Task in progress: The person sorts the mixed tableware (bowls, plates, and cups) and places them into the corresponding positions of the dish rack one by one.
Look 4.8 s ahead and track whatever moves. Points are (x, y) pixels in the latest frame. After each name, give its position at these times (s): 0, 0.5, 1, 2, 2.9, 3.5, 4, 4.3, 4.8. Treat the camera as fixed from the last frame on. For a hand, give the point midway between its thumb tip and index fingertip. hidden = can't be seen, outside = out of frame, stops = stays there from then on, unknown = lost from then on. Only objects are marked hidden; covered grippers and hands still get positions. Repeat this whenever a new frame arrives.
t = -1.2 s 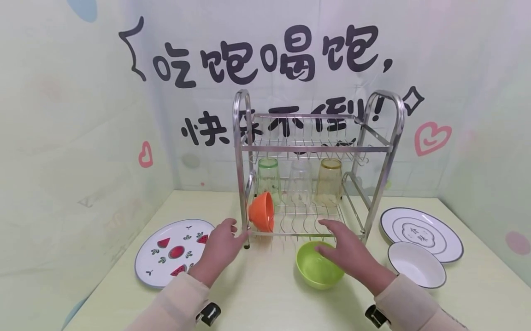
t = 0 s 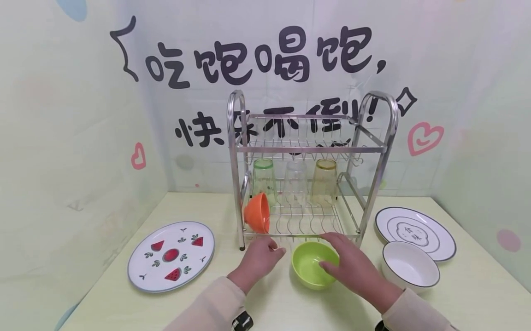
lime green bowl: (315, 265) (315, 265) (316, 264) (306, 266) (298, 259) (298, 253) (296, 245) (295, 242) (297, 238)
left hand: (274, 251) (285, 256) (289, 261) (278, 263) (271, 254) (271, 246) (266, 241) (265, 238) (268, 231)
right hand: (313, 249) (316, 252) (319, 253) (317, 260) (298, 274) (295, 275) (294, 272) (293, 269) (293, 263)

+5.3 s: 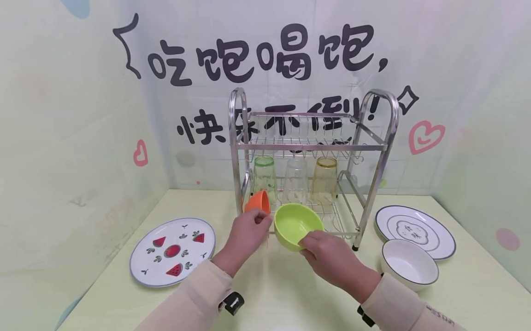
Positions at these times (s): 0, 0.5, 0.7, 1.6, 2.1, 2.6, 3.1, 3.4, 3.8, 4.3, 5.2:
lime green bowl: (298, 227) (298, 216) (297, 214) (289, 206) (284, 206) (282, 209) stops
left hand: (263, 218) (246, 209) (240, 206) (234, 196) (236, 187) stops
right hand: (294, 252) (295, 238) (294, 234) (284, 213) (277, 209) (274, 209) (273, 209) (273, 210) stops

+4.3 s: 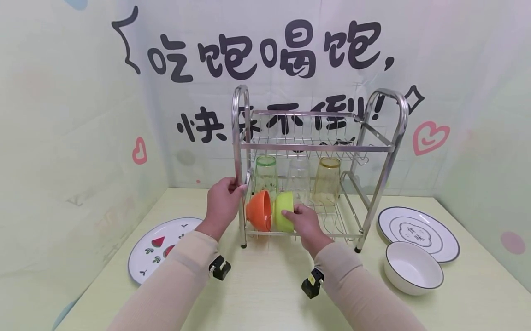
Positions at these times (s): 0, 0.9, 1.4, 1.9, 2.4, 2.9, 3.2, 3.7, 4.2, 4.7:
left hand: (237, 185) (237, 184) (237, 185) (231, 191) (228, 199) (231, 205) (234, 211) (243, 220) (256, 229) (260, 238)
right hand: (276, 212) (278, 212) (279, 213) (289, 211) (301, 219) (314, 225) (326, 228) (347, 231) (373, 234) (394, 238)

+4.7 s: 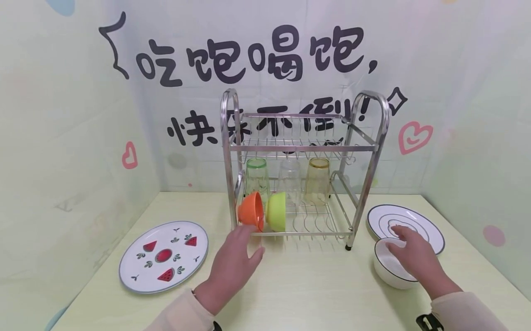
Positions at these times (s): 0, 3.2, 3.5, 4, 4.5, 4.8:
white bowl with dark rim: (401, 264) (385, 260) (373, 258) (352, 260) (334, 260) (322, 260)
left hand: (252, 238) (262, 256) (265, 256) (277, 259) (284, 253) (286, 252)
right hand: (381, 234) (390, 250) (378, 248) (355, 246) (335, 245) (323, 243)

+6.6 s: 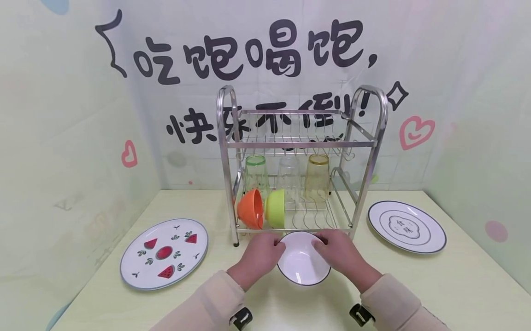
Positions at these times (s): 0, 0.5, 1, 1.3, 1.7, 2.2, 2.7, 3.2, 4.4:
white bowl with dark rim: (304, 258) (297, 257) (294, 256) (294, 255) (295, 255) (295, 253) (296, 251) (298, 248) (303, 233)
left hand: (272, 249) (267, 248) (264, 246) (263, 246) (264, 245) (263, 243) (264, 243) (270, 241) (247, 214)
right hand: (304, 241) (305, 237) (295, 261) (292, 273) (292, 276) (294, 280) (294, 278) (294, 276) (299, 256)

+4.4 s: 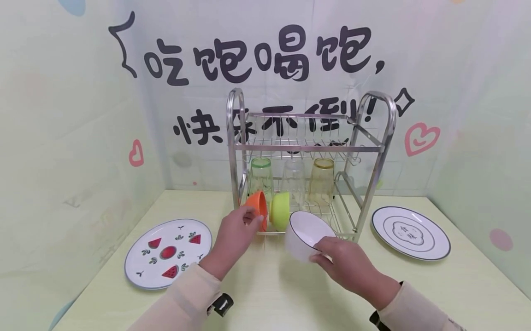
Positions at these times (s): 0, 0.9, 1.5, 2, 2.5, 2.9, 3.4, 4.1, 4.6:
white bowl with dark rim: (309, 236) (319, 209) (319, 204) (315, 207) (312, 208) (309, 210) (307, 211) stops
left hand: (253, 216) (225, 192) (230, 185) (232, 182) (235, 185) stops
right hand: (305, 259) (316, 216) (315, 204) (311, 203) (308, 202) (305, 204) (304, 205) (302, 205) (299, 205)

